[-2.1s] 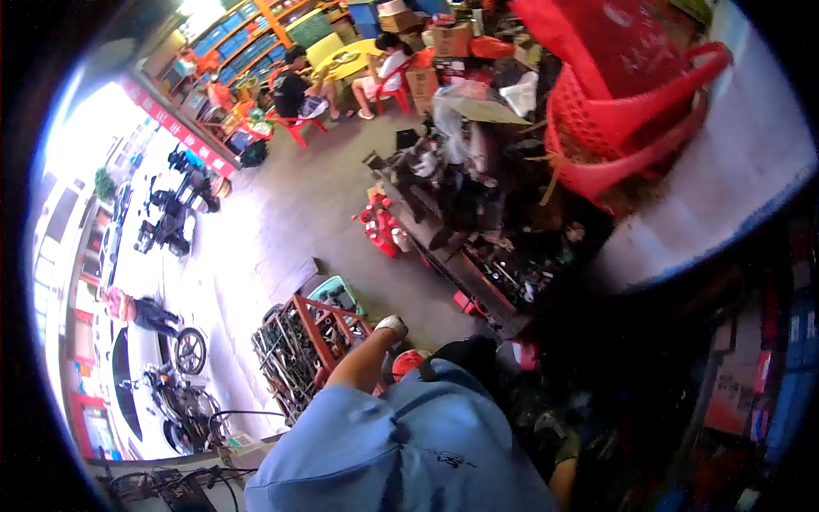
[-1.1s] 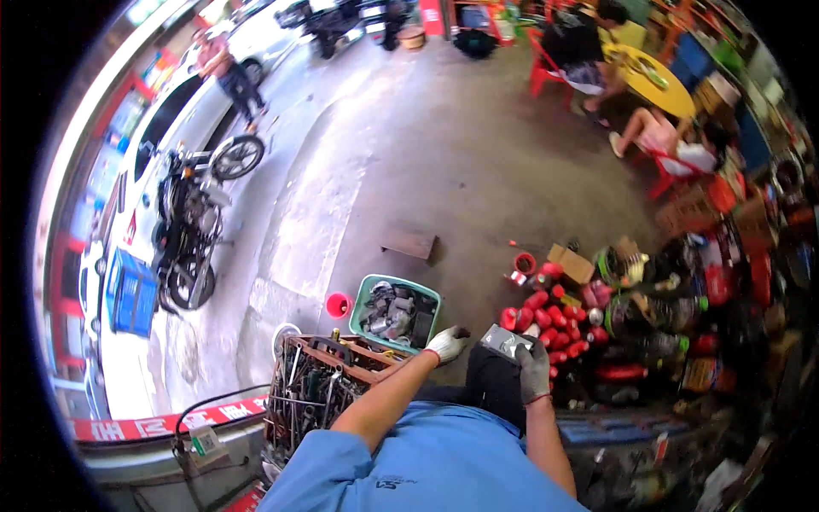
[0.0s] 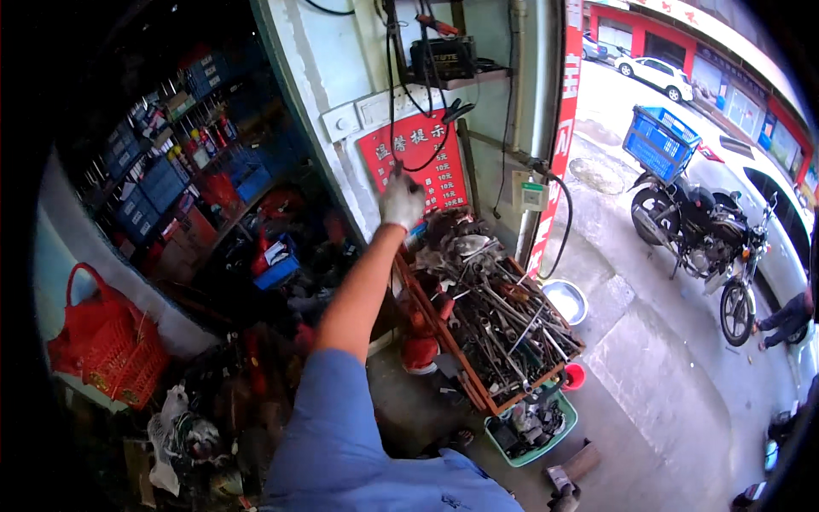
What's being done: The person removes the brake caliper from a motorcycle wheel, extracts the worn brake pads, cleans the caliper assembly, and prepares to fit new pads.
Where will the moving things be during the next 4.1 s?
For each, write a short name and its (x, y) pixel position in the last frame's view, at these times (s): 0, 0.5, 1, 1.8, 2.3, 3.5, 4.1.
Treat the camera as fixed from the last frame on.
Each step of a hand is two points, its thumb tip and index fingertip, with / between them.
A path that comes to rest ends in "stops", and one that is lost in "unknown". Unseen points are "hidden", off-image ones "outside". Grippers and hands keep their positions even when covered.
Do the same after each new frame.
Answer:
small grey cardboard box: (558, 476) (536, 493) (537, 486) (533, 487) (536, 483) outside outside
left hand: (419, 186)/(411, 181) (401, 138)/(394, 140) (396, 138)/(389, 136) (402, 134)/(395, 137) (385, 124)/(379, 128) outside (698, 510)/outside
right hand: (569, 484)/(570, 482) (548, 498)/(548, 498) (549, 490)/(547, 491) (546, 491)/(545, 493) (549, 488)/(546, 491) outside outside

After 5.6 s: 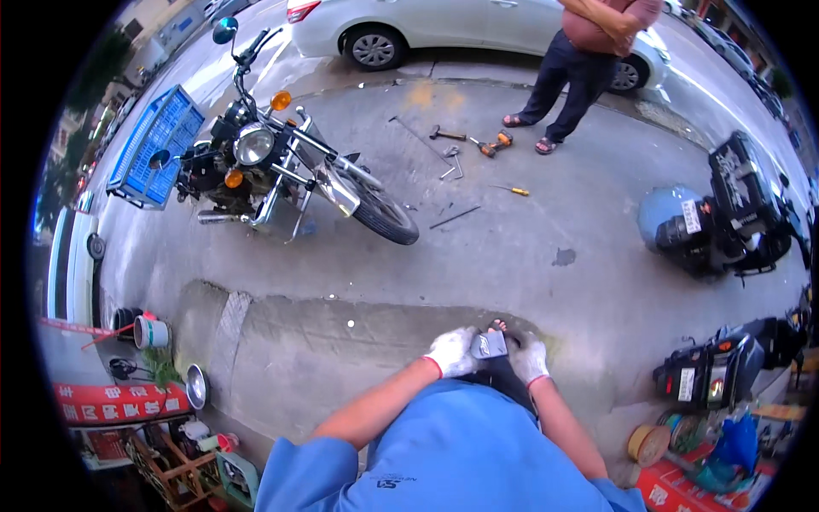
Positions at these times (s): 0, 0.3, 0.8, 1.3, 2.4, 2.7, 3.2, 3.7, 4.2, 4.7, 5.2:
small grey cardboard box: (489, 344) (493, 261) (464, 153) (447, 128) (429, 181) (413, 179) (422, 179) (413, 171) (412, 169) (417, 172) (425, 180)
left hand: (487, 363)/(478, 339) (498, 274)/(483, 258) (471, 166)/(454, 162) (458, 132)/(443, 144) (435, 181)/(425, 187) (422, 186)/(410, 190) (431, 188)/(418, 190) (423, 193)/(411, 194) (423, 189)/(411, 192) (428, 187)/(416, 190) (436, 189)/(426, 193)
right hand: (508, 339)/(508, 333) (501, 262)/(503, 264) (476, 160)/(473, 166) (455, 144)/(452, 154) (430, 180)/(430, 184) (418, 185)/(416, 191) (424, 187)/(423, 193) (414, 172)/(409, 176) (414, 174)/(408, 175) (419, 179)/(414, 180) (427, 182)/(425, 183)

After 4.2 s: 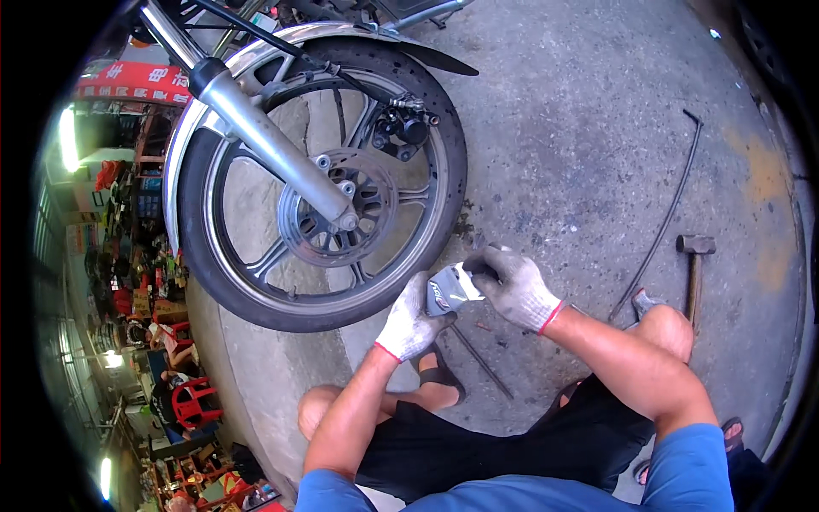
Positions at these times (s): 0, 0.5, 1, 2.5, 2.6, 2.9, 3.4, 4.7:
small grey cardboard box: (450, 289) (457, 303) (468, 326) (458, 307) (458, 309) (506, 332) (528, 363) (528, 363)
bluish plastic bag: hidden hidden hidden (513, 234) (517, 229) (526, 229) (515, 257) (510, 328)
left hand: (452, 314)/(436, 282) (451, 330)/(440, 295) (458, 350)/(453, 320) (452, 332)/(436, 312) (452, 333)/(436, 314) (487, 351)/(481, 328) (516, 277)/(500, 247) (502, 320)/(510, 309)
right hand: (482, 277)/(472, 260) (483, 292)/(474, 278) (493, 309)/(495, 302) (523, 234)/(520, 222) (535, 220)/(531, 206) (543, 207)/(535, 194) (525, 230)/(522, 229) (518, 304)/(521, 301)

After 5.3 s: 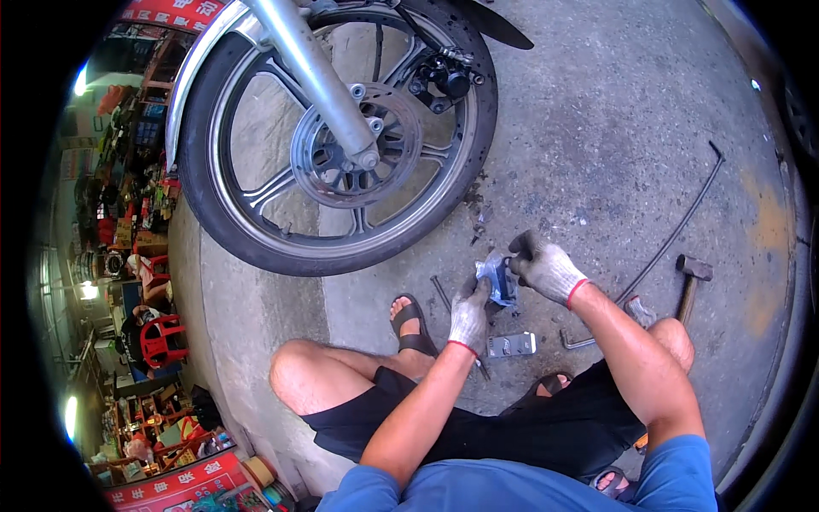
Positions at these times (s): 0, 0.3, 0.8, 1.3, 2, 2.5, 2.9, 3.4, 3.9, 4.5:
bluish plastic bag: (495, 280) (495, 270) (494, 260) (489, 266) (498, 346) stops
new grey-faced brake pad: (504, 282) (508, 269) (543, 238) (517, 258) (582, 226) (591, 235) (568, 225) hidden hidden hidden
new grey-faced brake pad: hidden hidden (497, 259) (497, 257) (567, 197) (573, 199) (551, 198) (513, 226) (507, 234) (508, 232)
worn dark brake pad: hidden hidden hidden hidden hidden (481, 274) (497, 238) stops
left hand: (487, 277)/(491, 266) (478, 265)/(492, 256) (469, 256)/(483, 246) (482, 264)/(488, 257) (475, 293)/(471, 289) (494, 275)/(489, 274) (495, 242)/(498, 230) stops
right hand: (516, 261)/(515, 253) (517, 256)/(516, 253) (542, 209)/(532, 207) (511, 256)/(516, 242) (576, 198)/(571, 184) (587, 194)/(578, 185) (560, 197)/(552, 188) (519, 232)/(516, 216) (514, 239)/(512, 222) (514, 236)/(513, 220)

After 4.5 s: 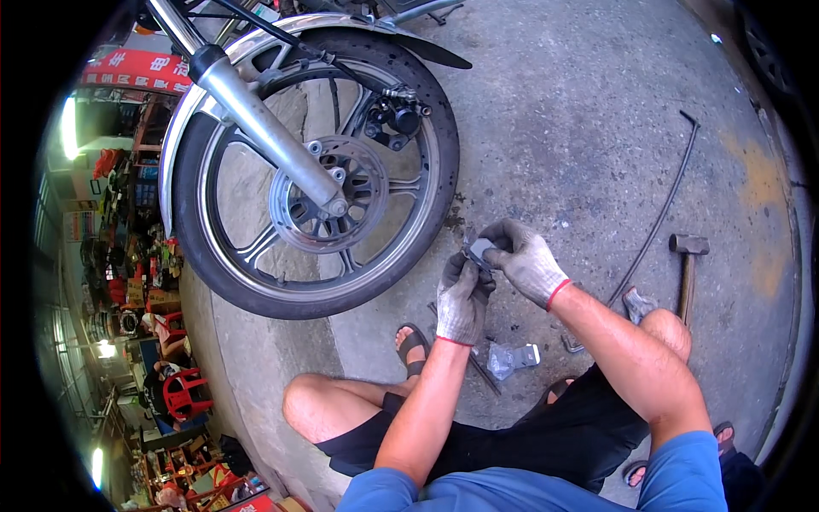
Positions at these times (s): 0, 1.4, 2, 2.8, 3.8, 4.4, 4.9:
new grey-faced brake pad: (482, 251) (489, 256) (501, 238) (516, 227) (479, 213) (507, 222) (526, 227)
left hand: (470, 263)/(471, 253) (473, 265)/(472, 256) (486, 252)/(484, 242) (409, 209)/(383, 178) (384, 215)/(372, 180) (464, 253)/(460, 229) (425, 149)/(406, 142)
right hand: (488, 254)/(486, 238) (488, 260)/(486, 250) (499, 250)/(501, 235) (510, 242)/(514, 225) (490, 225)/(491, 217) (505, 235)/(508, 213) (517, 240)/(523, 220)

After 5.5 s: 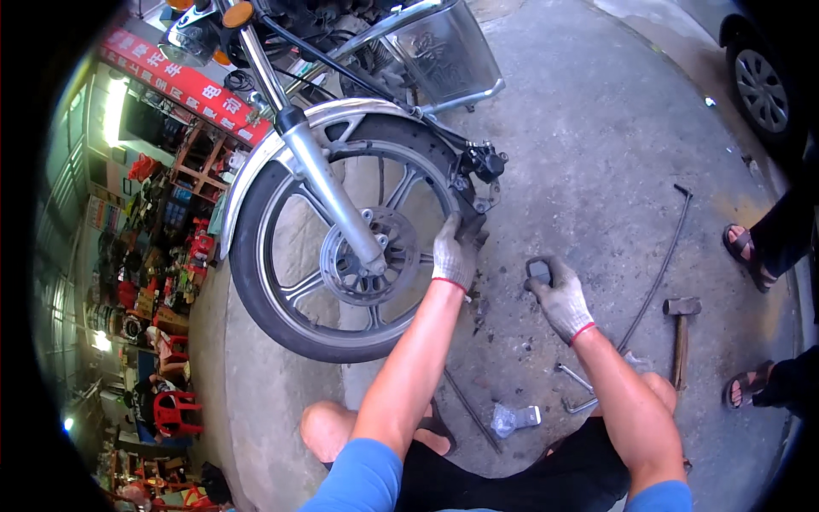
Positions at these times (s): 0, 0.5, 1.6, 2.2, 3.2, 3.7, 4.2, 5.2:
new grey-faced brake pad: hidden hidden (500, 295) (506, 280) (546, 293) (539, 292) (504, 296) (544, 293)
new grey-faced brake pad: (539, 271) (551, 271) (489, 252) (498, 241) (545, 251) (533, 249) (507, 248) (536, 240)
black brake caliper: (479, 166) (471, 183) (478, 205) (468, 170) (461, 168) (473, 202) (498, 197) (503, 200)
left hand: (456, 214)/(469, 209) (460, 204)/(472, 204) (457, 234)/(472, 235) (437, 260)/(416, 225) (461, 188)/(457, 180) (445, 215)/(461, 227) (446, 223)/(467, 213) (477, 232)/(473, 198)
right hand: (534, 284)/(537, 266) (543, 283)/(546, 266) (496, 253)/(484, 250) (503, 239)/(492, 230) (537, 258)/(532, 249) (524, 259)/(520, 249) (497, 253)/(489, 247) (545, 240)/(527, 230)

